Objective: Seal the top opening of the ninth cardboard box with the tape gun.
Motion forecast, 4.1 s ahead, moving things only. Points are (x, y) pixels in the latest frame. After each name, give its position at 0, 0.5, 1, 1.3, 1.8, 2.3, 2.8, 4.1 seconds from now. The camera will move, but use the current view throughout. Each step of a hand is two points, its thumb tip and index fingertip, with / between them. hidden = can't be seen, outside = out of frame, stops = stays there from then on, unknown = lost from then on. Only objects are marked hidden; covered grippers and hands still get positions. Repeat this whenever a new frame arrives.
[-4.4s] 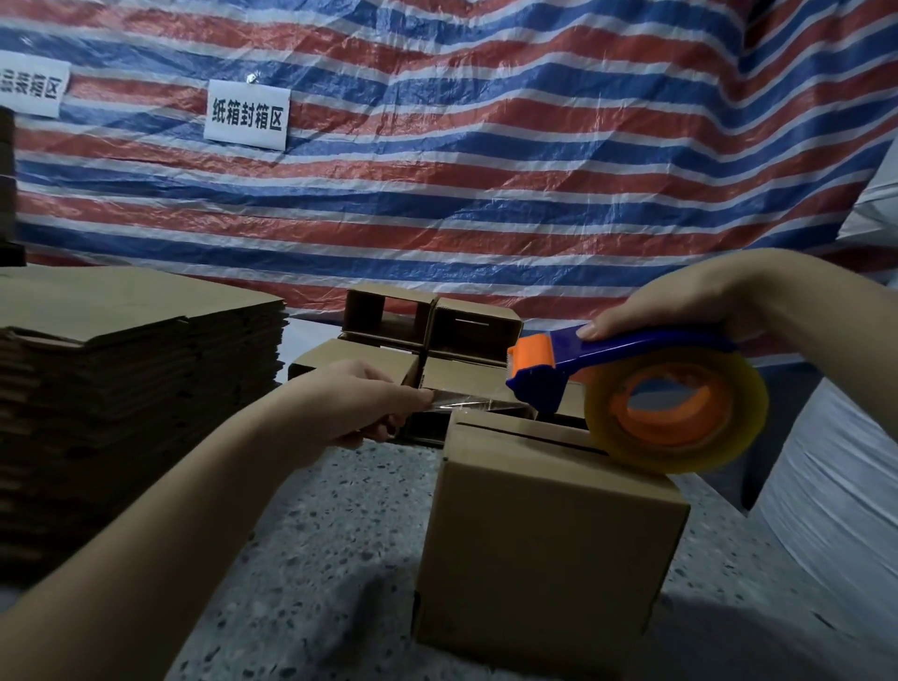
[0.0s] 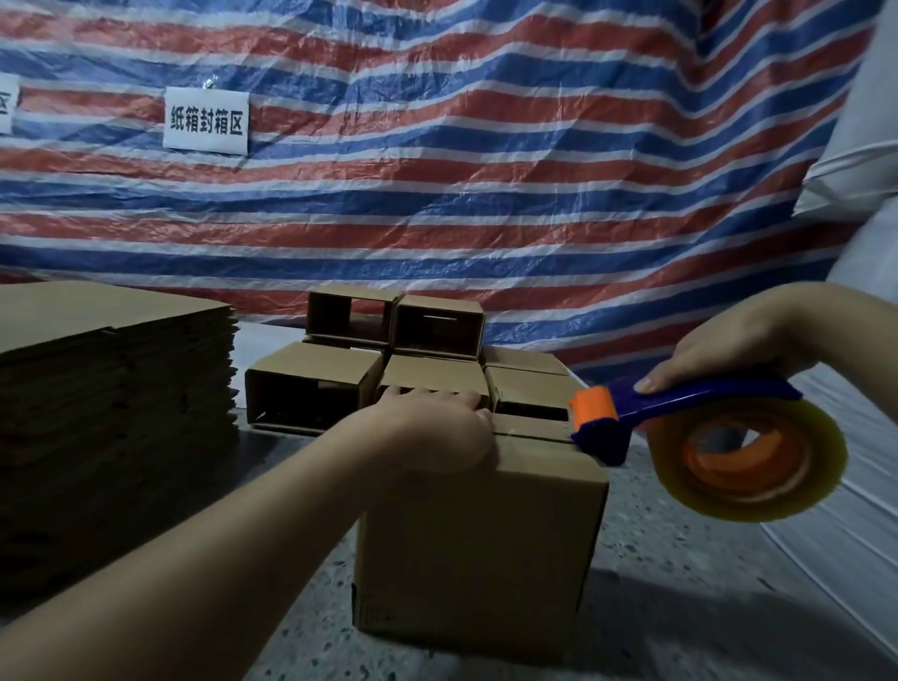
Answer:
blue and orange tape gun: (709, 433) (714, 449) (776, 446) (773, 445) (769, 435) (814, 419) (735, 543) (759, 606)
right hand: (630, 399)/(638, 401) (647, 406)/(669, 437) (692, 420)/(728, 431) (649, 428)/(712, 415) (640, 429)/(701, 396) (711, 404)/(757, 402) (647, 512)/(712, 502) (583, 405)/(542, 412)

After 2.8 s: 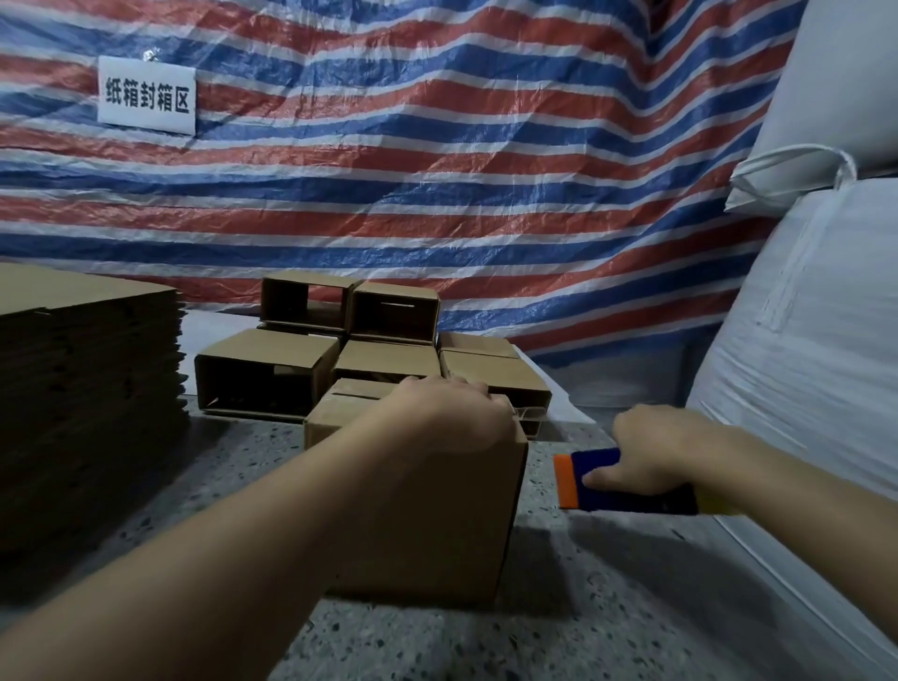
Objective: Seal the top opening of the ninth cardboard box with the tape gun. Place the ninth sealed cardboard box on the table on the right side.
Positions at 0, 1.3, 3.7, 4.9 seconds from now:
blue and orange tape gun: (638, 494) (636, 545) stops
small brown cardboard box: (418, 498) (412, 500) (418, 488) (510, 284)
left hand: (504, 395)/(483, 393) (503, 402)/(485, 384) (316, 438)/(340, 464) (456, 278)/(453, 286)
right hand: (573, 475)/(628, 463) (510, 378)/(479, 387) (526, 463)/(496, 489) (554, 292)/(548, 289)

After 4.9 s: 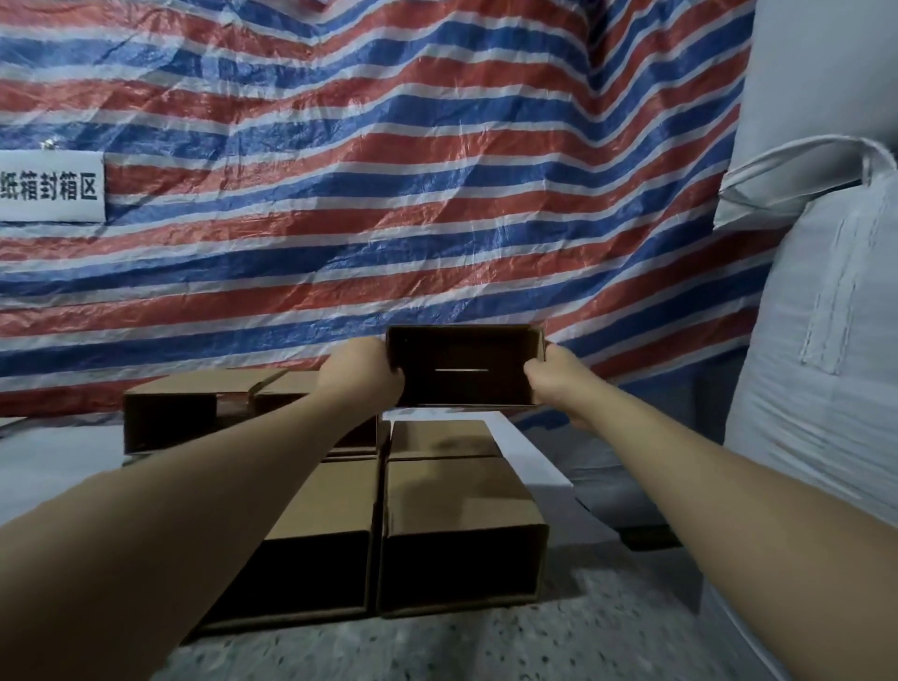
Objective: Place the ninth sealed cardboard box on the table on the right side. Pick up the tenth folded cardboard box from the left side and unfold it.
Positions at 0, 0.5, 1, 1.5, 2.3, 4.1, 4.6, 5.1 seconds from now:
small brown cardboard box: (463, 365) (451, 397) (442, 412) (435, 407) (386, 458) stops
small brown cardboard box: outside outside outside outside outside (329, 474) (332, 656) (346, 646)
left hand: (386, 366)/(382, 379) (403, 399)/(394, 414) (388, 419)/(377, 439) (367, 418)/(353, 453) unknown
right hand: (528, 366)/(520, 362) (509, 408)/(494, 391) (483, 421)/(488, 416) (490, 383)/(493, 380) outside (418, 162)/(396, 281) (428, 560)/(427, 639) (435, 544)/(422, 638)

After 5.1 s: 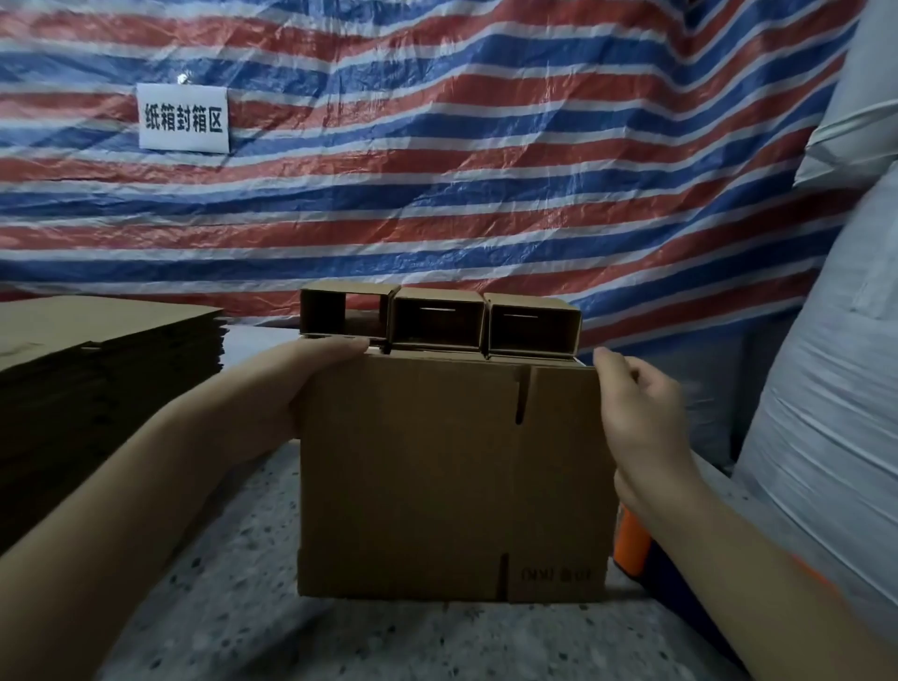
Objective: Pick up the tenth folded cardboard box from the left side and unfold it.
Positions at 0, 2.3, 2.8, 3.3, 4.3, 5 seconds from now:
small brown cardboard box: (455, 477) hidden (484, 499) (489, 499) (489, 516) (489, 519)

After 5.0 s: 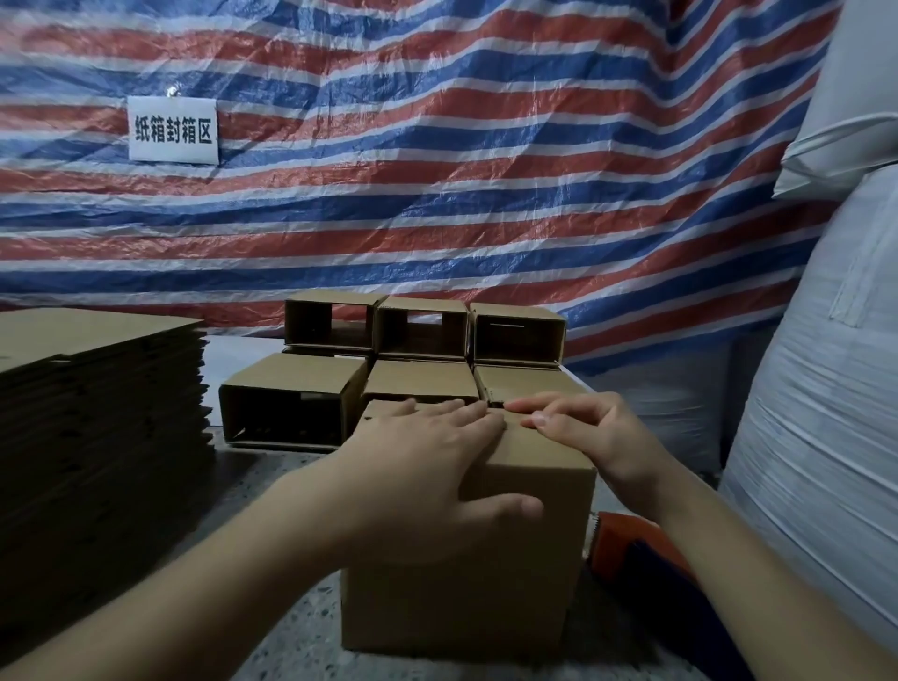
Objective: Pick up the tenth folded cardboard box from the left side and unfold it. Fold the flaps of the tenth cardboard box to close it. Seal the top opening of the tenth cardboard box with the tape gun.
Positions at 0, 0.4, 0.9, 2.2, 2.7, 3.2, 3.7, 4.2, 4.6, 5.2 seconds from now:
blue and orange tape gun: (662, 583) (662, 583) (704, 616) (516, 329) (513, 335) (563, 344) (566, 350) (530, 354) (515, 356) (519, 359)
left hand: (543, 499)/(517, 403) (508, 468)/(514, 397) (524, 476)/(513, 408) (431, 353)/(459, 368) (407, 320)/(416, 347) (398, 344)/(412, 366) (376, 350)/(391, 367) (344, 394)/(358, 418) (341, 414)/(347, 431) (368, 421)/(384, 458)
right hand: (532, 423)/(518, 439) (474, 435)/(475, 394) (641, 540)/(716, 580) (468, 211)/(428, 254) (485, 275)/(491, 314) (502, 306)/(529, 329) (507, 307)/(536, 340) (462, 331)/(516, 348) (445, 346)/(504, 355) (443, 349)/(496, 355)

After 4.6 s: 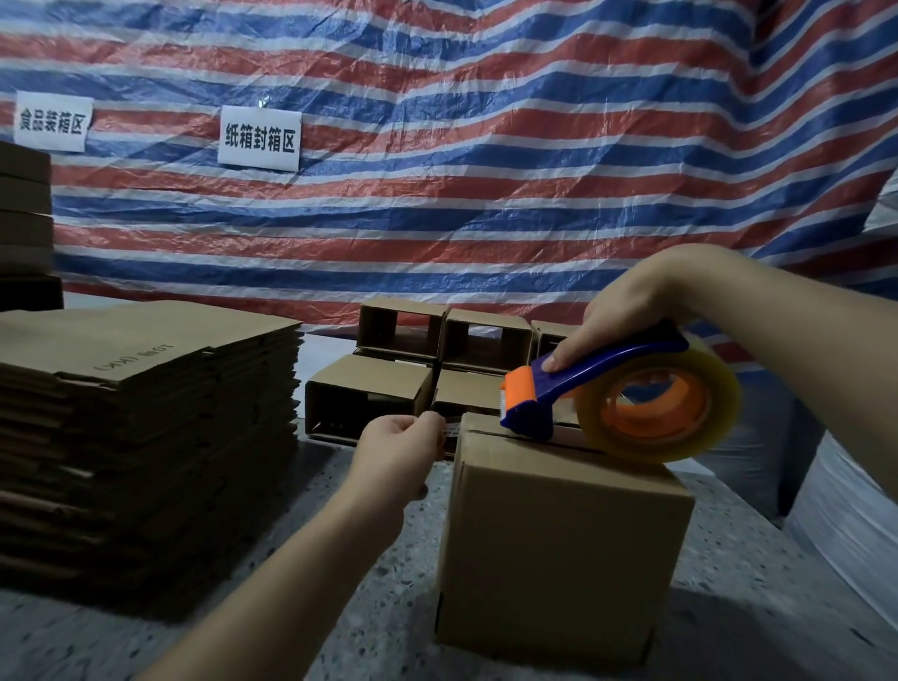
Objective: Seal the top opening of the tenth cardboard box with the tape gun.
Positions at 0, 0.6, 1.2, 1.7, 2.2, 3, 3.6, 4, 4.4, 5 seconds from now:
blue and orange tape gun: (624, 389) (627, 393) (624, 393) (726, 390) (741, 429) (808, 448) (885, 446) (850, 501) (793, 579) (812, 626)
small brown cardboard box: (561, 541) (561, 541) (562, 546) (567, 546) (586, 549) (578, 550) stops
left hand: (438, 423)/(443, 440) (460, 432)/(470, 468) (485, 409)/(465, 383) (480, 426)/(471, 402) (555, 390)/(539, 356) (634, 493)/(587, 423) (708, 514)/(647, 446) (719, 515)/(685, 448) (713, 509)/(684, 445) (713, 512)/(677, 453)
right hand: (549, 372)/(593, 382) (545, 374)/(585, 381) (546, 379)/(582, 383) (640, 377)/(677, 386) (648, 405)/(680, 411) (707, 418)/(733, 424) (780, 418)/(801, 432) (724, 464)/(782, 475) (703, 547)/(772, 550) (756, 433)/(721, 501)

